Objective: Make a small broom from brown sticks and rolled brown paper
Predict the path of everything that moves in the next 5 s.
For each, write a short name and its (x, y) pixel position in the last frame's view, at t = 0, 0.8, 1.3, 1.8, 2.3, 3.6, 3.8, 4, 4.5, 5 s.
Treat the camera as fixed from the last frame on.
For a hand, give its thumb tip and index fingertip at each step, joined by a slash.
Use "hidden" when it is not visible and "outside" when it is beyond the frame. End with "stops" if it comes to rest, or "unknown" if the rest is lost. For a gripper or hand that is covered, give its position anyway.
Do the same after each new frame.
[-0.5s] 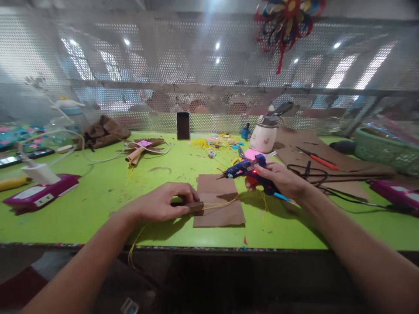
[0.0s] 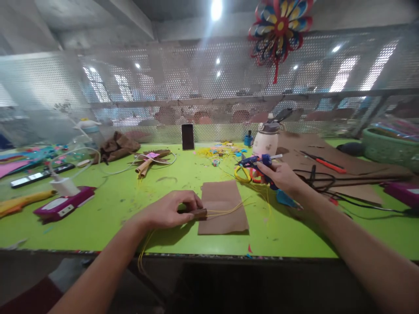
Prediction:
blue hot glue gun: (261, 165) (248, 181) (237, 195) (239, 193) (248, 178) (248, 176) (246, 181) (247, 183) (249, 178) (252, 173)
left hand: (195, 217)/(196, 215) (196, 218)/(198, 216) (200, 215)/(201, 215) (200, 215)/(203, 214) (202, 215)/(202, 215) (200, 214)/(200, 216) (202, 213)/(199, 216) stops
right hand: (257, 164)/(255, 176) (252, 182)/(249, 196) (244, 199)/(246, 213) (244, 196)/(245, 209) (256, 178)/(251, 193) (252, 179)/(250, 195) (251, 182)/(248, 198) (250, 185)/(247, 199) (253, 180)/(251, 196) (259, 173)/(254, 187)

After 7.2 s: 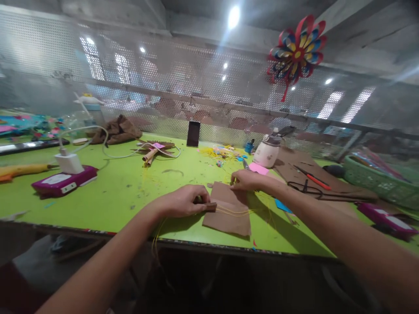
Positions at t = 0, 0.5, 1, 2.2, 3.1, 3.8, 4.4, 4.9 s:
brown paper sheet: (228, 208) (226, 214) (236, 217) (235, 220) stops
left hand: (214, 208)/(209, 207) (206, 209)/(205, 207) (209, 213)/(204, 215) (206, 214)/(209, 212) (206, 213)/(208, 212) (202, 212)/(206, 211) (202, 212)/(206, 211) (202, 214)/(203, 214)
right hand: (233, 189)/(232, 183) (246, 195)/(245, 195) (265, 219)/(263, 221) (242, 224)/(231, 215) (263, 193)/(260, 197) (262, 193)/(259, 197) (262, 194)/(259, 198) (261, 196)/(258, 202)

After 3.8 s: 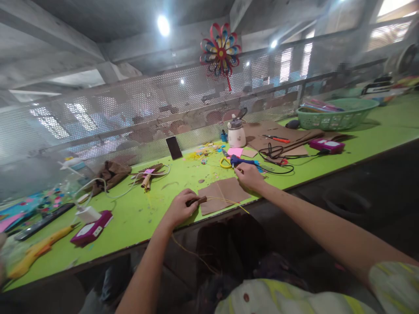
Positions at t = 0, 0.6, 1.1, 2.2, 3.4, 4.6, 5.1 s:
blue hot glue gun: (240, 162) (240, 162) (240, 162) (236, 148) (220, 183) stops
right hand: (236, 170)/(236, 174) (236, 170)/(236, 174) (235, 172)/(236, 177) (234, 155)/(236, 158) (221, 184)/(230, 193) (222, 183)/(235, 192) (222, 183)/(235, 190)

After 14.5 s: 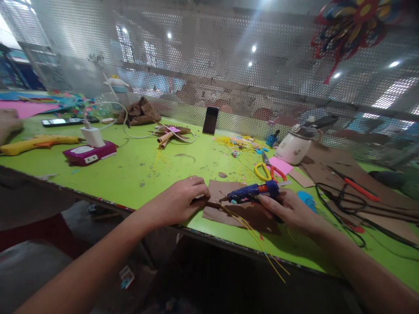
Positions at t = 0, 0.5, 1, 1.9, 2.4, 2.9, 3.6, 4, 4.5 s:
blue hot glue gun: (256, 192) (255, 193) (255, 192) (253, 192) (257, 190) (260, 185) (263, 184) (260, 187) (260, 187)
brown stick bundle with yellow string: (208, 203) (208, 203) (208, 203) (209, 203) (208, 203) (205, 194) (211, 195) stops
left hand: (207, 201)/(206, 204) (207, 201)/(206, 204) (207, 201)/(207, 203) (206, 201)/(206, 203) (205, 201)/(208, 202) (204, 198)/(206, 195) (210, 200)/(212, 195) (210, 201)/(213, 192) (209, 199)/(211, 196)
right hand: (259, 199)/(263, 213) (258, 199)/(257, 213) (258, 199)/(263, 217) (257, 197)/(256, 214) (260, 194)/(259, 212) (264, 186)/(257, 205) (268, 183)/(259, 204) (262, 190)/(259, 211) (263, 192)/(261, 211)

